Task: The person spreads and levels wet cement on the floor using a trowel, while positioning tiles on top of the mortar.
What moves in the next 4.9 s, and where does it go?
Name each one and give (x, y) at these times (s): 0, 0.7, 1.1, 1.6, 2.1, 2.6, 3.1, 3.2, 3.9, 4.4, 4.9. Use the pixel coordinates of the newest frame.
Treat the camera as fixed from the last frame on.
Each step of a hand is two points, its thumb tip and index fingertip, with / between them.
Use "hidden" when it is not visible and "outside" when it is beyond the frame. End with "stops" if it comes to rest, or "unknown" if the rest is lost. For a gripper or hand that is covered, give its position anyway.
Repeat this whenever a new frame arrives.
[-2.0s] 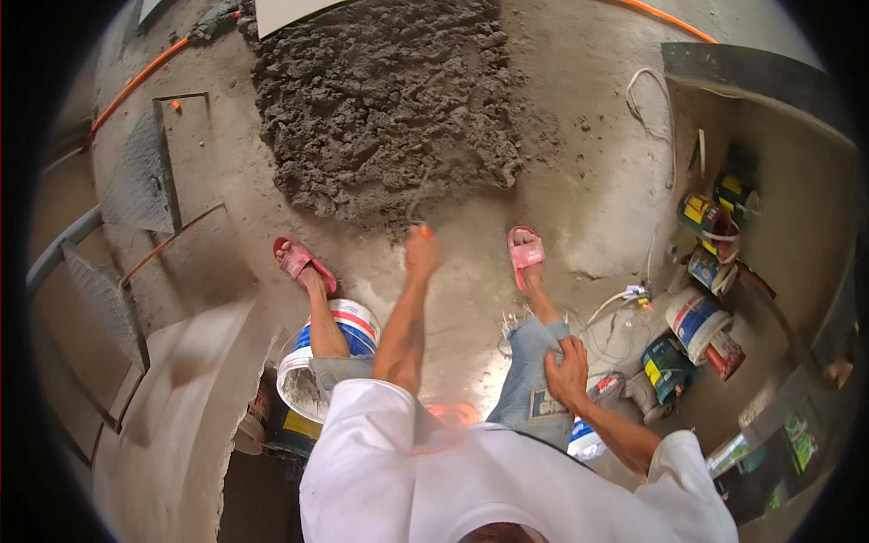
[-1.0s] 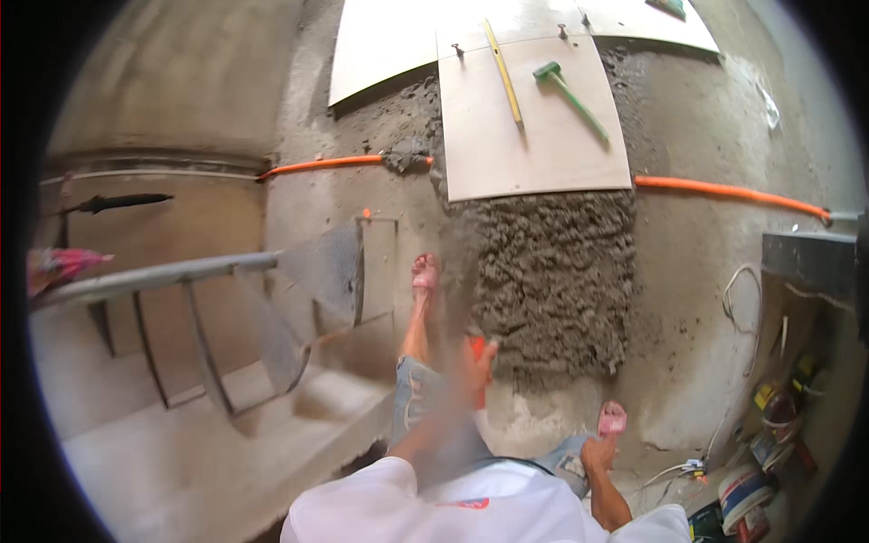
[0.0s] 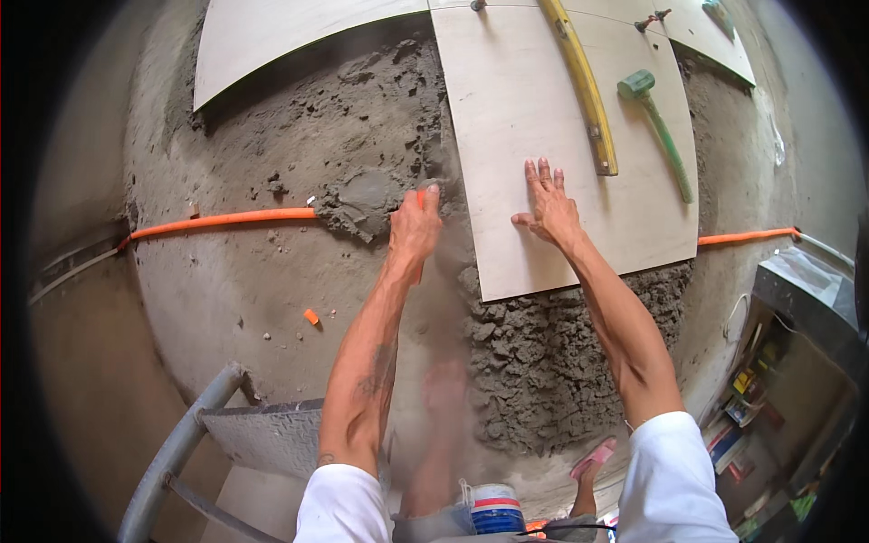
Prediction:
orange-handled trowel: (426, 185) (389, 166) (390, 152) (342, 133) (347, 182) (415, 196) (429, 225) (427, 299) outside (569, 501) (544, 436)
left hand: (436, 184)/(428, 200) (399, 164)/(382, 178) (395, 152)/(386, 178) (348, 164)/(337, 154) (355, 196)/(341, 198) (423, 210)/(424, 219) (440, 243)/(442, 253) (445, 318)/(440, 326) outside (570, 500)/(579, 500) (557, 431)/(544, 436)
right hand: (520, 219)/(533, 159) (524, 221)/(534, 162) (524, 221)/(535, 163) (520, 222)/(532, 162) (524, 222)/(533, 162) (521, 221)/(530, 164) (534, 236)/(546, 189) (545, 355)/(562, 313) (686, 527)/(684, 514) (688, 529)/(673, 533) (699, 463)/(689, 464)

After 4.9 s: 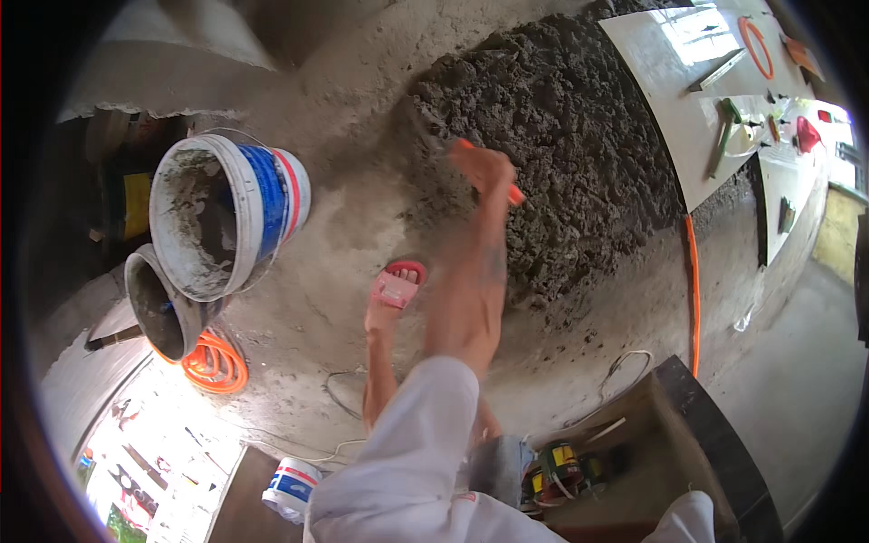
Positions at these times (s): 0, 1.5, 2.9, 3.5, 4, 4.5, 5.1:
orange-handled trowel: (459, 144) (448, 231) (455, 242) (399, 155) (433, 171) (493, 143) (409, 137)
left hand: (481, 151)/(454, 150) (458, 244)/(439, 247) (454, 264)/(444, 253) (404, 171)/(387, 188) (441, 179)/(421, 185) (498, 160)/(479, 154) (410, 152)/(396, 152)
right hand: (499, 466)/(486, 454) outside/(396, 533) outside (398, 540)/(380, 533) (403, 539)/(385, 531) (433, 532)/(414, 522) (456, 529)/(440, 528)

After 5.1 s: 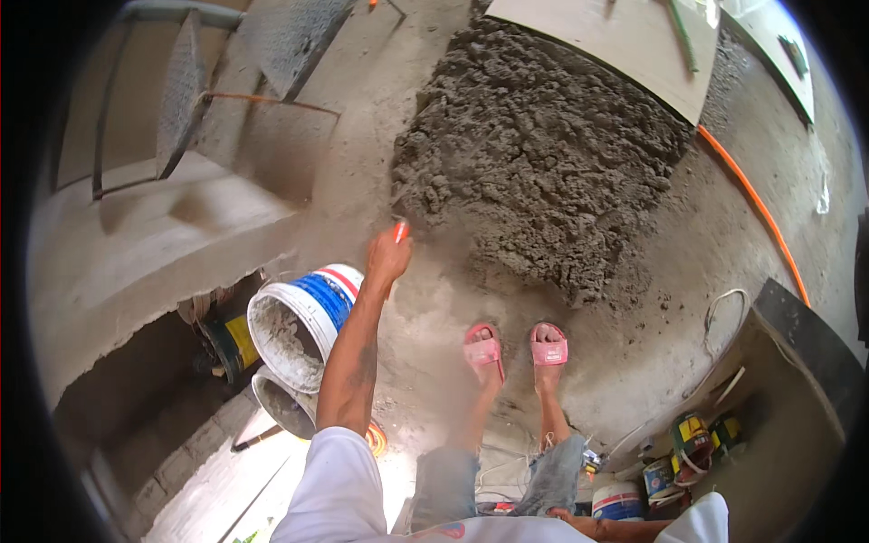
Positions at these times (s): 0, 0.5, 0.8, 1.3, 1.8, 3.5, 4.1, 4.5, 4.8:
orange-handled trowel: (402, 221) (438, 222) (433, 197) (417, 146) (382, 216) (446, 267) (584, 252) (606, 210) (585, 221)
left hand: (407, 233)/(400, 236) (440, 230)/(434, 235) (442, 208)/(435, 212) (409, 161)/(407, 155) (377, 228)/(372, 221) (454, 275)/(452, 284) (589, 262)/(582, 272) (617, 221)/(612, 232) (597, 226)/(594, 236)
right hand: (574, 529)/(555, 530) (611, 515)/(592, 518) (602, 518)/(583, 522) outside/(532, 542) outside/(512, 539) outside outside (550, 538)/(534, 534) (542, 540)/(521, 539)

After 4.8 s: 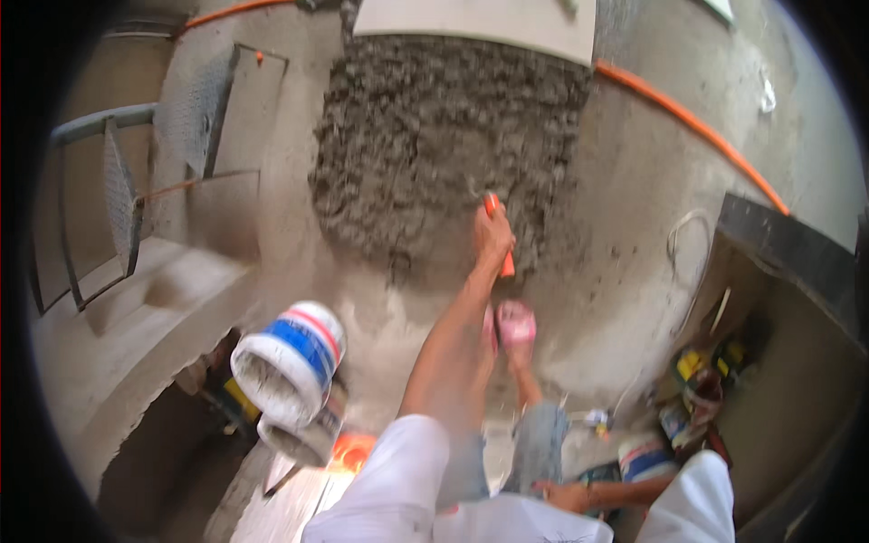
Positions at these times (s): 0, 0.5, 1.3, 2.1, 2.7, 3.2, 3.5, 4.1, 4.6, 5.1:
orange-handled trowel: (489, 198) (465, 248) (536, 234) (502, 251) (546, 368) (517, 368) (498, 324) (489, 274) (508, 279) (359, 264)
left hand: (501, 200)/(504, 210) (483, 265)/(461, 255) (532, 237)/(527, 249) (512, 265)/(497, 268) (540, 381)/(545, 384) (521, 364)/(536, 370) (509, 329)/(511, 334) (490, 292)/(486, 293) (507, 293)/(500, 291) (359, 278)/(357, 283)
right hand: (551, 514)/(531, 517) (573, 536)/(547, 516) (725, 423)/(710, 432) (736, 424)/(715, 437) (750, 419)/(711, 427) (769, 402)/(731, 411) (763, 406)/(714, 422) (637, 511)/(589, 502) (593, 531)/(554, 518) (596, 526)/(556, 516)

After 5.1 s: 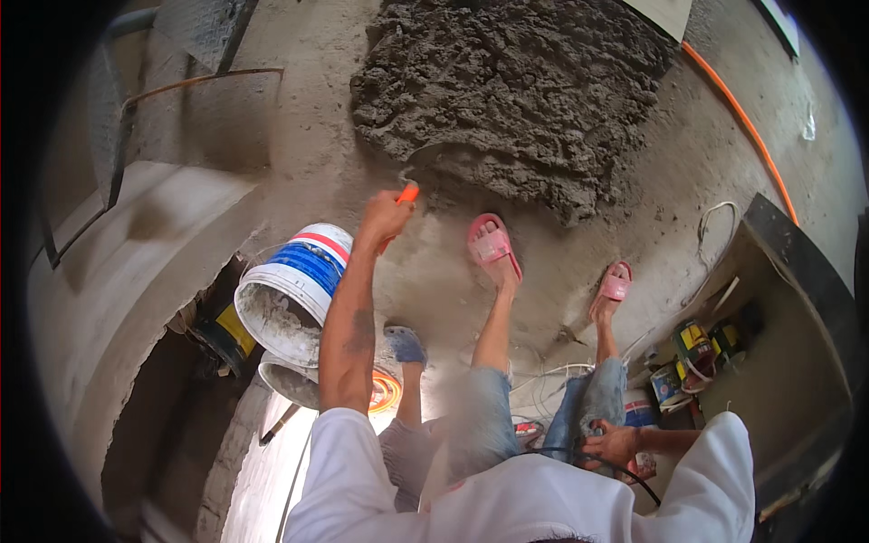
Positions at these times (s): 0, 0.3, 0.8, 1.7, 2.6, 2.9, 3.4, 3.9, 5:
orange-handled trowel: (410, 185) (359, 173) (364, 175) (399, 121) (359, 187) (390, 208) (438, 109) (440, 213) (526, 232)
left hand: (410, 201)/(404, 206) (365, 187)/(362, 197) (367, 190)/(363, 199) (396, 142)/(385, 127) (364, 198)/(370, 205) (393, 220)/(400, 227) (435, 127)/(427, 123) (443, 225)/(431, 219) (539, 241)/(528, 235)
right hand: (617, 479)/(582, 467) (618, 475)/(585, 464) (614, 473)/(583, 459) (613, 481)/(579, 466) (616, 479)/(582, 464) (616, 480)/(585, 465) (615, 478)/(583, 464) (614, 477)/(582, 468) (656, 462)/(642, 456)

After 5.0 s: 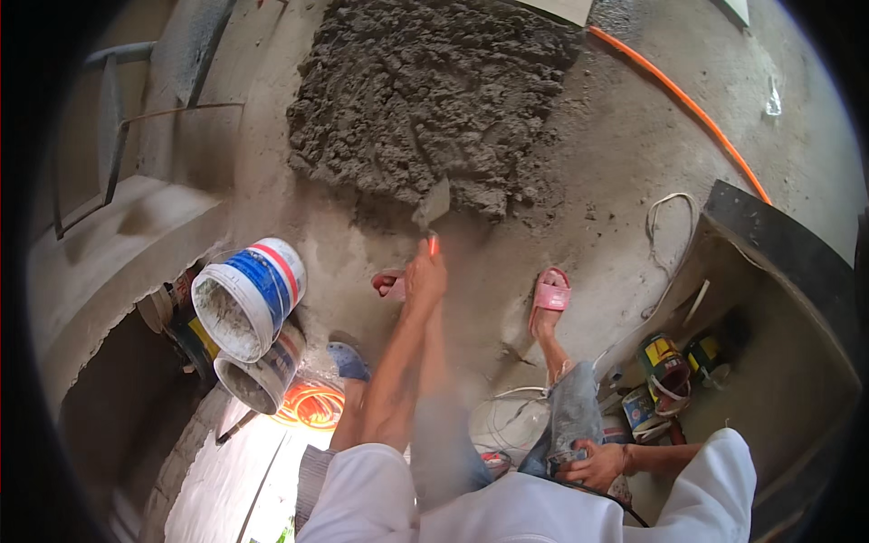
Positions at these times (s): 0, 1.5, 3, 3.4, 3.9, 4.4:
orange-handled trowel: (432, 232) (458, 238) (319, 224) (300, 188) (406, 298) (595, 195)
left hand: (444, 239)/(437, 235) (462, 246)/(466, 247) (323, 234)/(323, 231) (311, 201)/(308, 201) (423, 309)/(417, 305) (590, 319)/(564, 283)
right hand: (604, 492)/(584, 484) (552, 500)/(537, 498) (544, 510)/(519, 498) (554, 517)/(524, 499) (557, 513)/(530, 502) (570, 476)/(552, 466)

